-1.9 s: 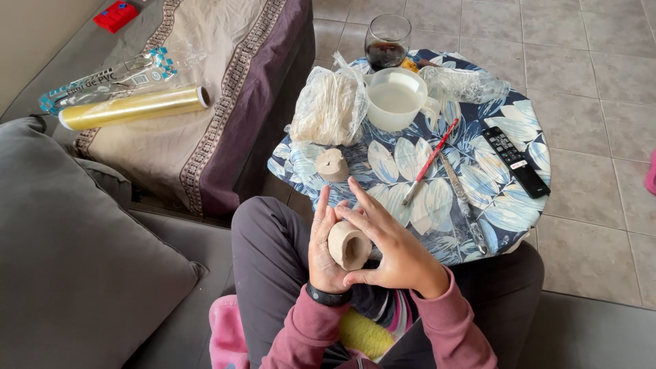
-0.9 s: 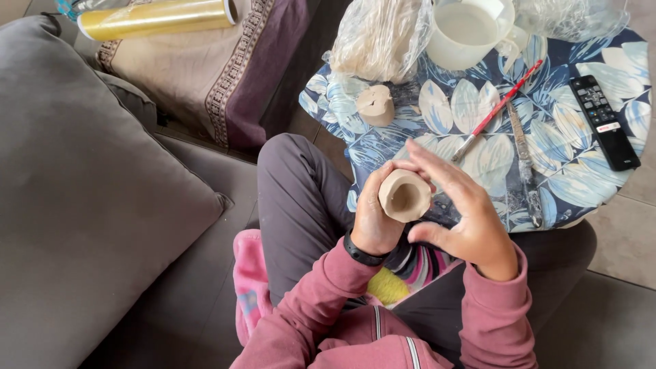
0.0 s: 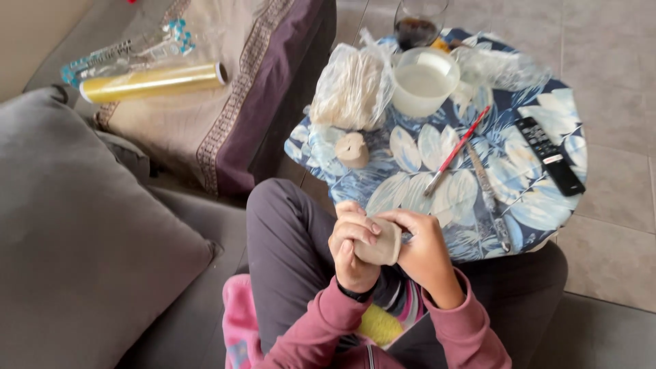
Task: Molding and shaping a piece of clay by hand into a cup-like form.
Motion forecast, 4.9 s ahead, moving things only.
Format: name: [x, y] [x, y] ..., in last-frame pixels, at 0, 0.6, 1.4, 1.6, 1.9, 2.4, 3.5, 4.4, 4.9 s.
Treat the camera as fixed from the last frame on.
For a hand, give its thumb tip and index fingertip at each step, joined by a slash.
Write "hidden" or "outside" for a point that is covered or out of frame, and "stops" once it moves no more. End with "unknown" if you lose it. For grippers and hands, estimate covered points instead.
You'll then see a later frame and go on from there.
hollow beige clay cup: [378, 242] [406, 226] [391, 223] [381, 220] [367, 218] [400, 212] [411, 209] [392, 242] [391, 246]
left hand: [347, 244]/[377, 242] [390, 203]/[415, 197] [369, 210]/[377, 201] [354, 200]/[366, 189] [342, 209]/[330, 177] [380, 220]/[378, 173] [411, 229]/[400, 189] [377, 209]/[395, 202] [371, 218]/[389, 204]
right hand: [370, 239]/[371, 222] [419, 224]/[427, 176] [402, 226]/[403, 203] [405, 230]/[399, 186] [386, 224]/[387, 198] [409, 213]/[403, 183] [419, 206]/[419, 185] [399, 237]/[395, 211] [384, 238]/[385, 214]

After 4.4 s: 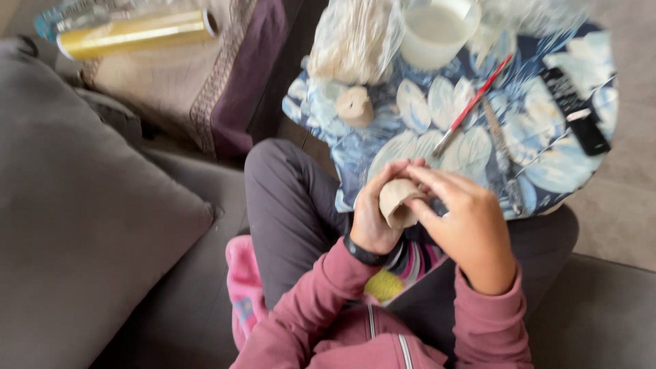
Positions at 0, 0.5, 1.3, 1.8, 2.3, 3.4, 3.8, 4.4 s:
hollow beige clay cup: [402, 203] [401, 206] [388, 195] [344, 199] [356, 221] [350, 193] [347, 198] [379, 166]
left hand: [387, 168]/[406, 160] [380, 177]/[400, 163] [357, 163]/[391, 152] [316, 178]/[339, 184] [332, 234]/[354, 222] [314, 168]/[334, 174] [320, 189]/[339, 194] [315, 177]/[340, 124]
right hand: [411, 197]/[408, 169] [394, 198]/[397, 173] [410, 220]/[407, 187] [345, 235]/[345, 198] [360, 245]/[360, 174] [357, 230]/[345, 193] [368, 216]/[347, 229] [387, 183]/[375, 157]

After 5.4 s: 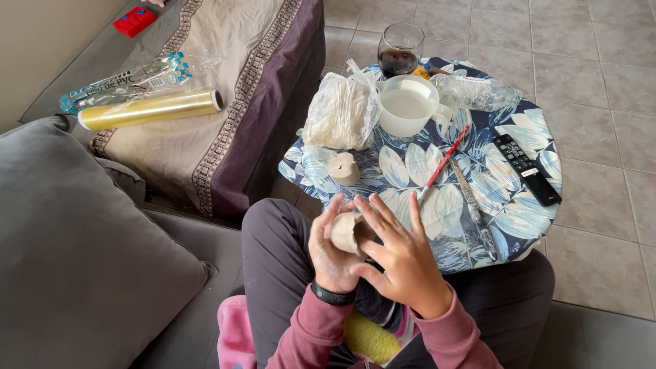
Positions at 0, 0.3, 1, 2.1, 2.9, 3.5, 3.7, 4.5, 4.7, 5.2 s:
hollow beige clay cup: [350, 234] [365, 224] [330, 238] [365, 223] [348, 246] [349, 228] [346, 231] [367, 226] [363, 228] [362, 231]
left hand: [327, 215]/[342, 195] [344, 210]/[349, 195] [295, 224]/[313, 226] [324, 205]/[361, 192] [332, 256]/[354, 237] [322, 200]/[350, 204] [323, 213]/[345, 214] [350, 199]/[368, 204] [344, 203]/[359, 204] [343, 213]/[357, 207]
right hand: [346, 266]/[356, 247] [369, 247]/[372, 239] [328, 276]/[331, 239] [353, 245]/[361, 232] [376, 248]/[355, 200] [343, 278]/[347, 239] [373, 272]/[335, 248] [362, 263]/[368, 240] [396, 239]/[395, 227] [380, 244]/[360, 230]

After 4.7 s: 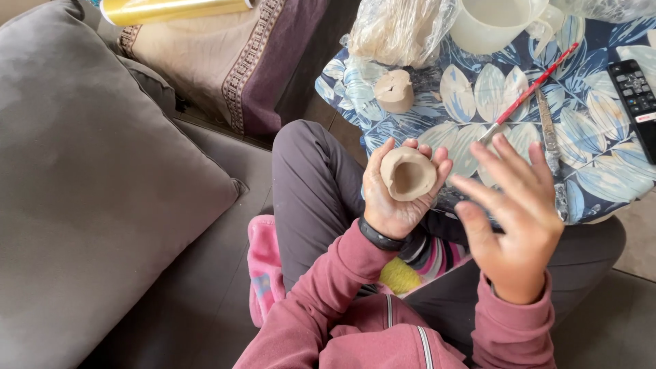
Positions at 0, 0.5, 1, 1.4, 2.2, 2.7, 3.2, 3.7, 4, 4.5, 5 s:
hollow beige clay cup: [408, 173] [406, 178] [398, 193] [394, 192] [432, 172] [436, 182] [447, 196] [435, 199] [435, 204] [437, 203] [434, 209]
left hand: [388, 141]/[407, 144] [386, 154]/[406, 148] [377, 175]/[394, 172] [378, 173]/[393, 167] [421, 167]/[438, 134] [421, 162]/[442, 147] [444, 195]/[459, 161] [448, 205]/[445, 171] [439, 200]/[447, 173] [408, 175]/[449, 179] [419, 190]/[439, 181]
right hand: [452, 198]/[453, 182] [426, 197]/[406, 179] [436, 207]/[416, 171] [418, 220]/[392, 197] [436, 187]/[448, 161] [434, 189]/[427, 192] [458, 193]/[465, 167] [494, 235]/[450, 175] [495, 248]/[449, 186] [443, 287]/[420, 235] [483, 255]/[438, 207]

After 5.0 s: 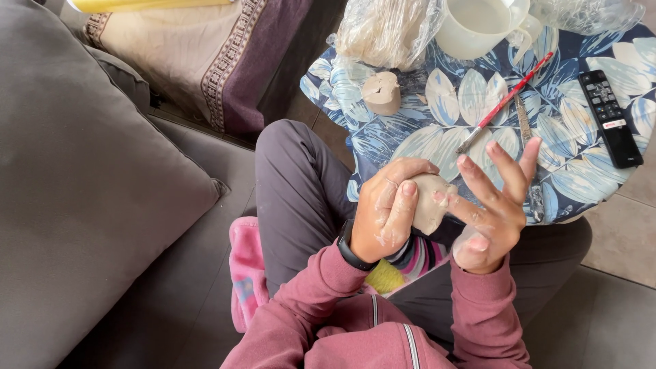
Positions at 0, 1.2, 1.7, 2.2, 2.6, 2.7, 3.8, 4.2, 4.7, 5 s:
hollow beige clay cup: [428, 202] [424, 203] [430, 208] [435, 196] [429, 198] [418, 194] [445, 159] [439, 160] [447, 164] [435, 154]
left hand: [414, 183]/[434, 173] [410, 210]/[427, 176] [413, 220]/[430, 185] [434, 212]/[447, 184] [452, 211]/[439, 178] [437, 201]/[427, 169] [459, 188]/[440, 122] [454, 190]/[429, 121] [472, 201]/[443, 126] [431, 166]/[436, 118]
right hand: [478, 247]/[430, 200] [454, 211]/[437, 198] [482, 203]/[471, 159] [490, 202]/[455, 184] [450, 206]/[443, 219] [466, 205]/[438, 222] [505, 198]/[496, 139] [470, 218]/[458, 157] [472, 225]/[453, 162] [522, 211]/[486, 161]

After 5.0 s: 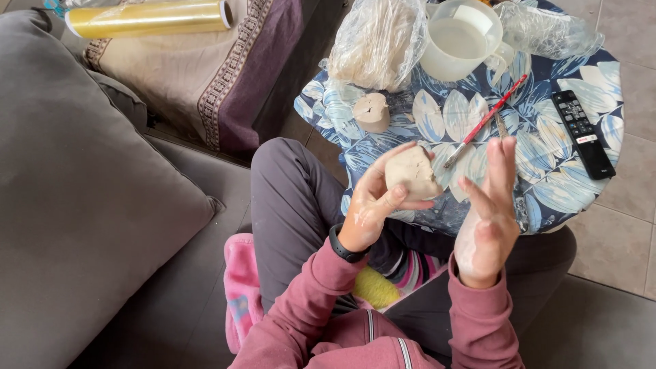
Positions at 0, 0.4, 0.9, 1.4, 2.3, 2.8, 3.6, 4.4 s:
hollow beige clay cup: [412, 175] [402, 198] [409, 201] [422, 203] [390, 205] [397, 207] [387, 213] [390, 195]
left hand: [408, 186]/[412, 142] [384, 177]/[408, 177] [429, 202]/[426, 163] [419, 195]/[429, 156] [378, 192]/[399, 182] [385, 197]/[400, 182] [367, 204]/[390, 186] [365, 183]/[398, 164]
right hand: [488, 224]/[454, 181] [425, 218]/[399, 191] [424, 184]/[417, 185] [442, 178]/[427, 175] [423, 216]/[405, 188] [420, 227]/[392, 216] [427, 218]/[418, 181] [405, 206]/[418, 170]

